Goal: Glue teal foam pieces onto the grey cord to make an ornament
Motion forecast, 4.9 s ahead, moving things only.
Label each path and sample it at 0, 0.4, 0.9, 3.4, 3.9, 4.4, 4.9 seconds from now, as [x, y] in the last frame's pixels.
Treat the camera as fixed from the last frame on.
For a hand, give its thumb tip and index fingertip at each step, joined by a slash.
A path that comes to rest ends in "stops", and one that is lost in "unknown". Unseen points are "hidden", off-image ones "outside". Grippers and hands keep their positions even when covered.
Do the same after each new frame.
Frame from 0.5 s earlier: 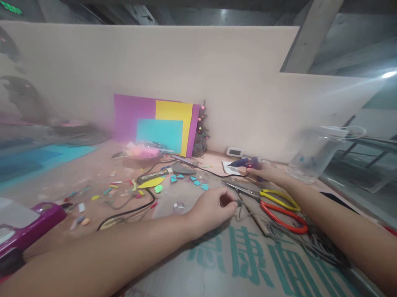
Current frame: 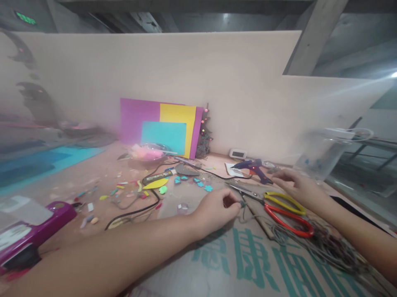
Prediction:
small grey cord ornament: [243, 205] [240, 191] [238, 186] [234, 197] [233, 199] stops
stack of purple, yellow and teal foam sheets: [161, 129] [161, 129] [161, 129] [161, 129] [163, 126] [151, 117] [156, 122]
left hand: [238, 206]/[238, 208] [236, 193]/[234, 194] [237, 189]/[233, 191] [167, 157]/[163, 155] [192, 152]/[193, 147] [179, 142]/[177, 137] [192, 148]/[190, 148]

